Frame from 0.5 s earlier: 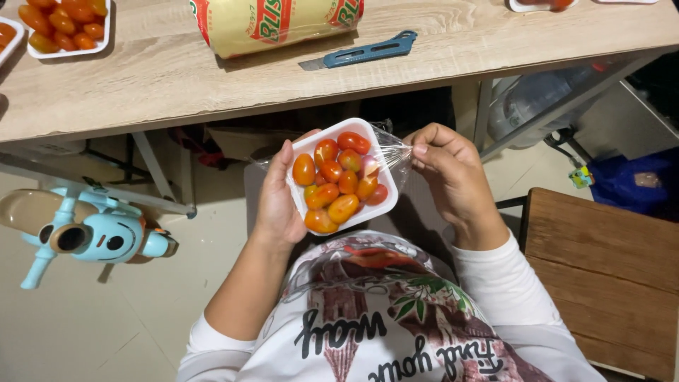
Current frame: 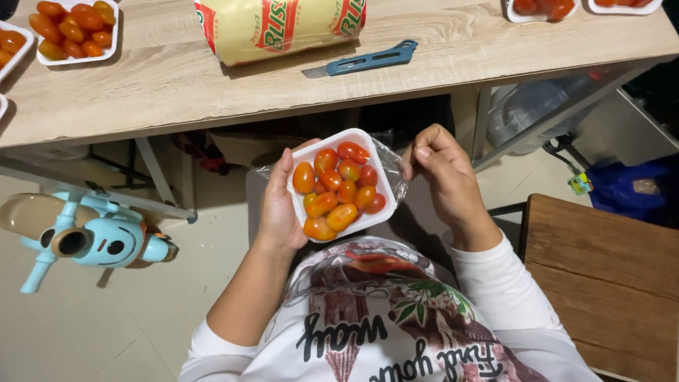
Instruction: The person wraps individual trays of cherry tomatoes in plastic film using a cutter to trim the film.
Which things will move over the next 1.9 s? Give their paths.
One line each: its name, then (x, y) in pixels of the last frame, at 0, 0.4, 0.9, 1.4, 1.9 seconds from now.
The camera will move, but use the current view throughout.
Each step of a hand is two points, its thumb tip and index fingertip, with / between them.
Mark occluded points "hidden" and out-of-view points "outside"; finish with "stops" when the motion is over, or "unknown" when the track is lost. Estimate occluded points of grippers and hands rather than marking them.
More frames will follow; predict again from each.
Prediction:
white tray of cherry tomatoes: (339, 185) (348, 196) (353, 190) (355, 186) (351, 193)
clear plastic film sheet: (388, 167) (398, 188) (407, 178) (401, 167) (395, 174)
left hand: (291, 151)/(319, 139) (304, 156)/(334, 147) (301, 152)/(339, 144) (308, 153)/(354, 160) (305, 161)/(349, 160)
right hand: (417, 148)/(416, 155) (404, 161)/(401, 185) (408, 151)/(389, 143) (409, 143)/(393, 140) (407, 144)/(400, 147)

